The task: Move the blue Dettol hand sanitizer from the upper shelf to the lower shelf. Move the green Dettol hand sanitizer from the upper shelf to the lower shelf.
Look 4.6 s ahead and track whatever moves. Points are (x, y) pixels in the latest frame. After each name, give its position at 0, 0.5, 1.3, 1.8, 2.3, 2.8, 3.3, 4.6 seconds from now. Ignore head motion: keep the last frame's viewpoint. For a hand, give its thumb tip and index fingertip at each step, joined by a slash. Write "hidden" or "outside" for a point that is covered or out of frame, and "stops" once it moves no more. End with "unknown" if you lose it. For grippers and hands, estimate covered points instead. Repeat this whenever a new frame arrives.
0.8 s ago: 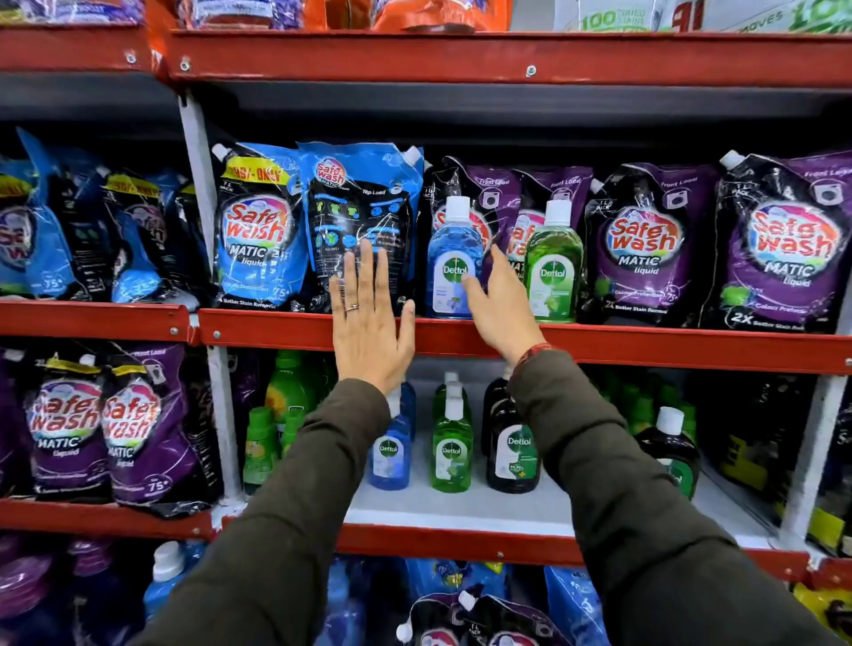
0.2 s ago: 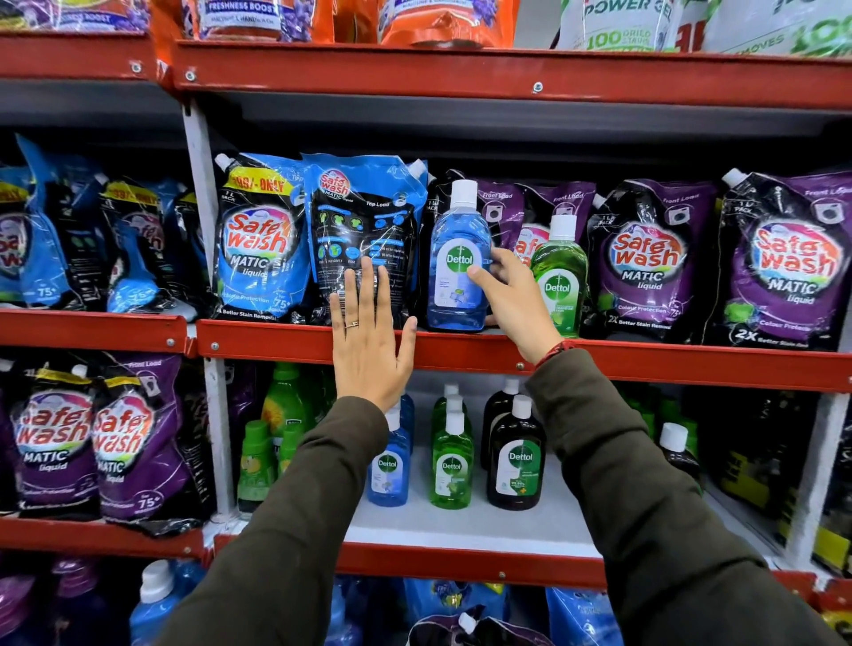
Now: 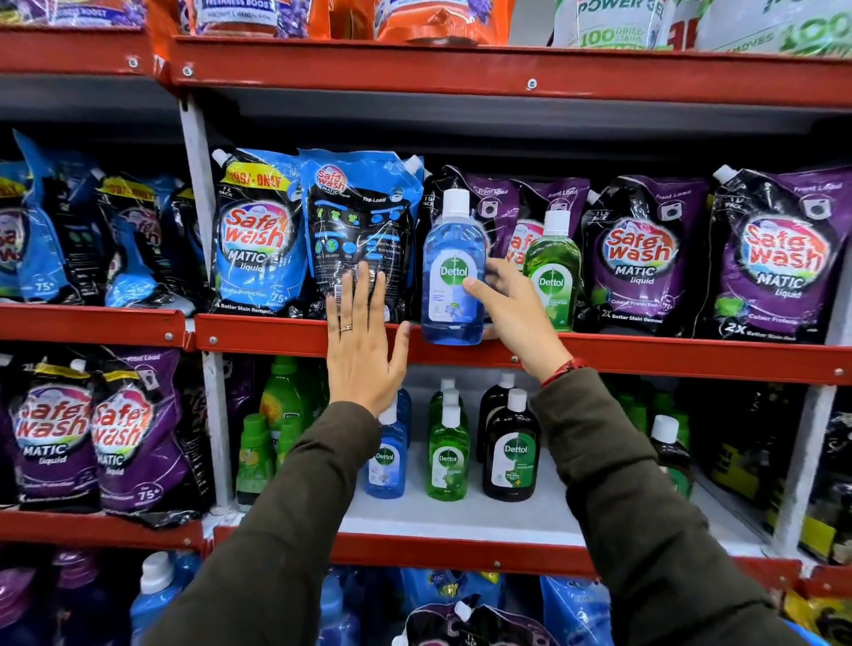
blue Dettol bottle: (454, 273) (430, 402) (378, 474) (386, 471) stops
green Dettol bottle: (552, 276) (552, 276) (552, 276) (552, 276) (552, 276) (552, 276) (550, 276) (483, 455)
left hand: (400, 322)/(374, 274) (366, 440)/(351, 392) (352, 520)/(338, 478) (350, 523)/(336, 482) (426, 458)/(405, 411) (488, 345)/(459, 295) (483, 344)/(462, 298) (439, 516)/(424, 466)
right hand: (464, 279)/(467, 266) (445, 412)/(449, 390) (393, 485)/(405, 463) (396, 492)/(404, 473) (484, 447)/(487, 424) (565, 312)/(588, 279) (556, 285)/(558, 273) (492, 463)/(497, 440)

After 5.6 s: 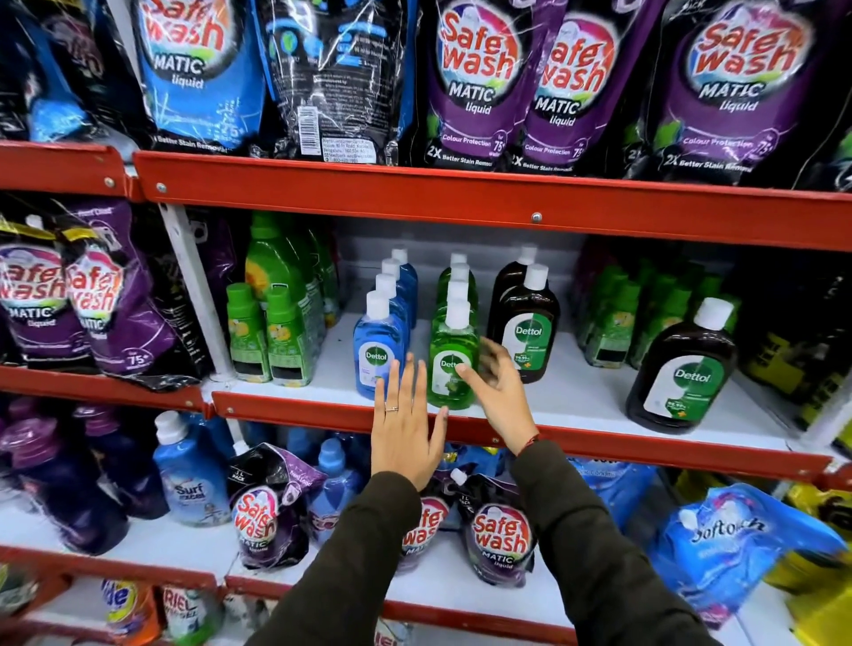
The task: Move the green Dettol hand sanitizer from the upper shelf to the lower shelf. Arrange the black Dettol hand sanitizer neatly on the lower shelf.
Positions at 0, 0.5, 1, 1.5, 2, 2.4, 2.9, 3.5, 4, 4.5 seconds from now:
black Dettol bottle: (684, 372) (684, 372) (693, 375) (614, 349) (539, 353) stops
left hand: (440, 406)/(417, 364) (440, 408)/(414, 364) (442, 408)/(415, 365) (441, 408)/(414, 365) (440, 409)/(414, 365) (442, 410)/(418, 364) (537, 367)/(501, 338) (514, 378)/(489, 339) (441, 341)/(428, 330) (441, 344)/(431, 326)
right hand: (461, 368)/(475, 342) (645, 346)/(680, 332) (676, 381)/(701, 364) (601, 361)/(623, 334) (531, 366)/(550, 341) (528, 369)/(550, 343) (576, 356)/(556, 347) (578, 368)/(581, 352) (479, 365)/(474, 348) (474, 368)/(472, 348)

